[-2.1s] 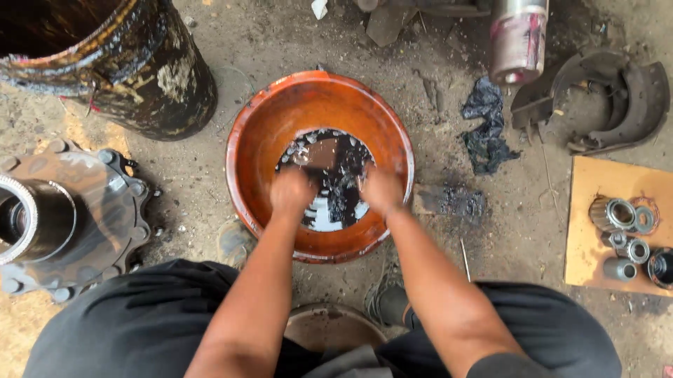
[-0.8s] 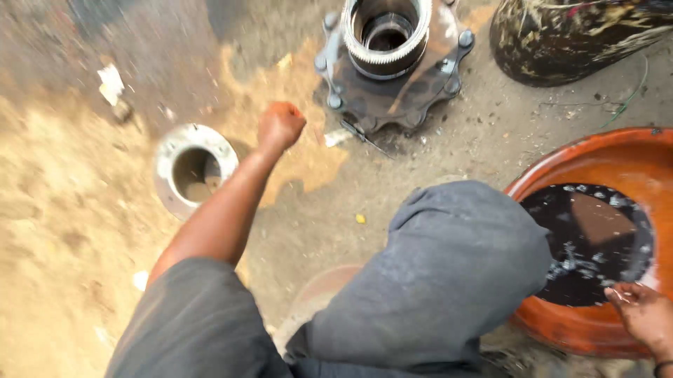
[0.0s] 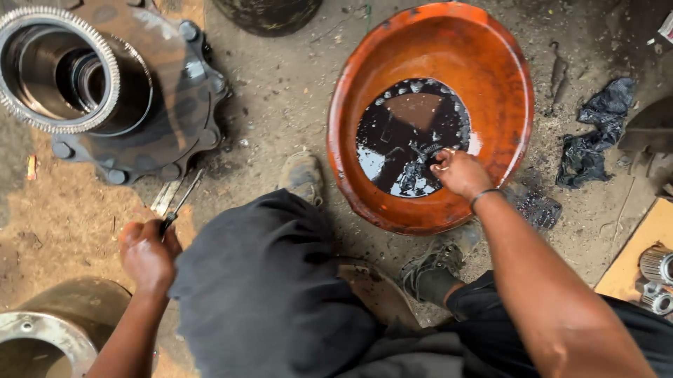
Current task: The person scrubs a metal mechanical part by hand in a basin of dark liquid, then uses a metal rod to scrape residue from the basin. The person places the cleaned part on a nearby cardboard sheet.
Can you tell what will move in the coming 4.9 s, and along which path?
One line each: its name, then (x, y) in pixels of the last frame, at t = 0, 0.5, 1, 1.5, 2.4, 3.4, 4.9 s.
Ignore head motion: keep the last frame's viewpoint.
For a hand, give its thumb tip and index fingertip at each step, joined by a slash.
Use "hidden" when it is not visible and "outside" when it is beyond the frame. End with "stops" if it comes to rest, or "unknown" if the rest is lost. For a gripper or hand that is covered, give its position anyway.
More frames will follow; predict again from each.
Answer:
black-handled screwdriver: (179, 207) (384, 95) (384, 137) (357, 146) (382, 140) (380, 162) (394, 150)
dark soaked rag: (423, 163) (409, 183) (385, 175) (376, 140) (382, 183) (415, 155) hidden
left hand: (171, 225)/(164, 226) (362, 107)/(358, 103) (373, 156)/(379, 155) (366, 139)/(372, 142) (383, 148)/(383, 145) (393, 159)/(391, 160) (388, 144)/(383, 143)
right hand: (431, 170)/(440, 155) (415, 191)/(415, 181) (409, 188)/(408, 169) (384, 156)/(388, 144) (398, 190)/(391, 177) (434, 155)/(440, 140) (408, 170)/(412, 160)

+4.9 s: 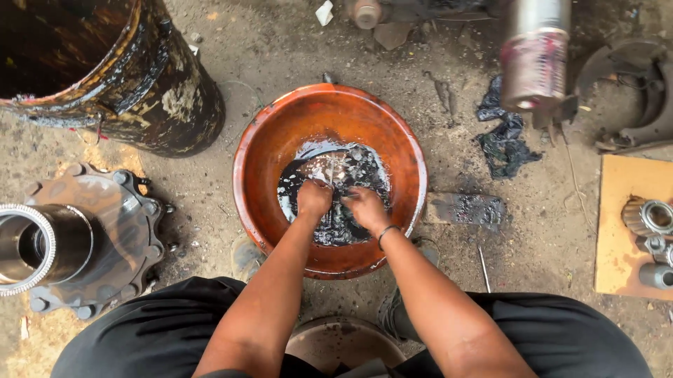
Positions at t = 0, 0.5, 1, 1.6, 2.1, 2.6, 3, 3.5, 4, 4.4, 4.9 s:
orange plastic basin: (329, 181) (329, 181) (329, 181) (334, 176) (332, 177) (335, 208) (336, 219) (353, 238) stops
black-handled screwdriver: (332, 192) (373, 135) (389, 139) (448, 169) (447, 184) (442, 194) (444, 170) (509, 80) (494, 41) (478, 55) (495, 50)
left hand: (325, 190)/(323, 190) (365, 142)/(357, 148) (366, 158)/(361, 162) (263, 156)/(238, 150) (249, 181)/(240, 180) (253, 227)/(241, 224) (247, 224)/(236, 221) (387, 153)/(375, 107) (453, 103)/(503, 23) (448, 112)/(492, 45) (450, 124)/(500, 58)
right hand: (347, 204)/(351, 194) (382, 161)/(372, 155) (389, 155)/(384, 158) (434, 176)/(441, 177) (435, 182)/(434, 187) (434, 201)/(439, 201) (437, 181)/(442, 176) (507, 115)/(520, 100) (508, 75)/(498, 64) (482, 83)/(477, 83) (498, 95)/(506, 76)

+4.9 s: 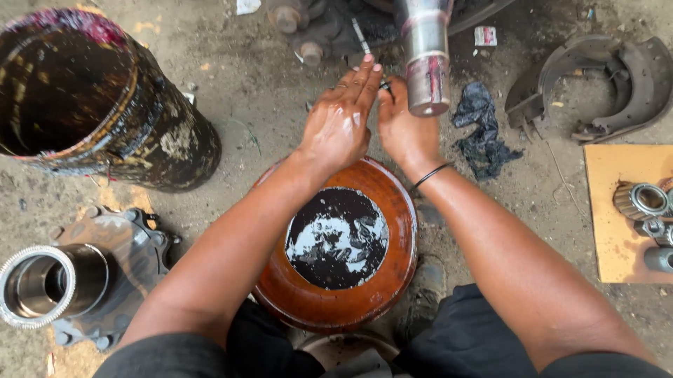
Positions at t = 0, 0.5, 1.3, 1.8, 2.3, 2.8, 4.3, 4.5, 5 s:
orange plastic basin: (327, 243) (327, 243) (327, 243) (327, 243) (327, 243) (327, 243) (317, 231) (321, 234) (309, 211)
black-handled screwdriver: (372, 61) (377, 69) (375, 68) (372, 64) (372, 69) hidden (368, 78) stops
left hand: (356, 119)/(373, 65) (363, 109)/(372, 67) (360, 108)/(374, 65) (352, 98)/(368, 56) (352, 107)/(368, 65) (344, 102)/(355, 52) (246, 231)/(241, 230) (245, 236)/(241, 237) (237, 233)/(235, 232)
right hand: (382, 91)/(391, 78) (385, 92)/(389, 86) (384, 93)/(385, 97) (373, 82)/(373, 95) (381, 88)/(382, 88) (368, 79)/(370, 97) (368, 83)/(369, 86) (369, 86)/(373, 87) (376, 87)/(372, 99)

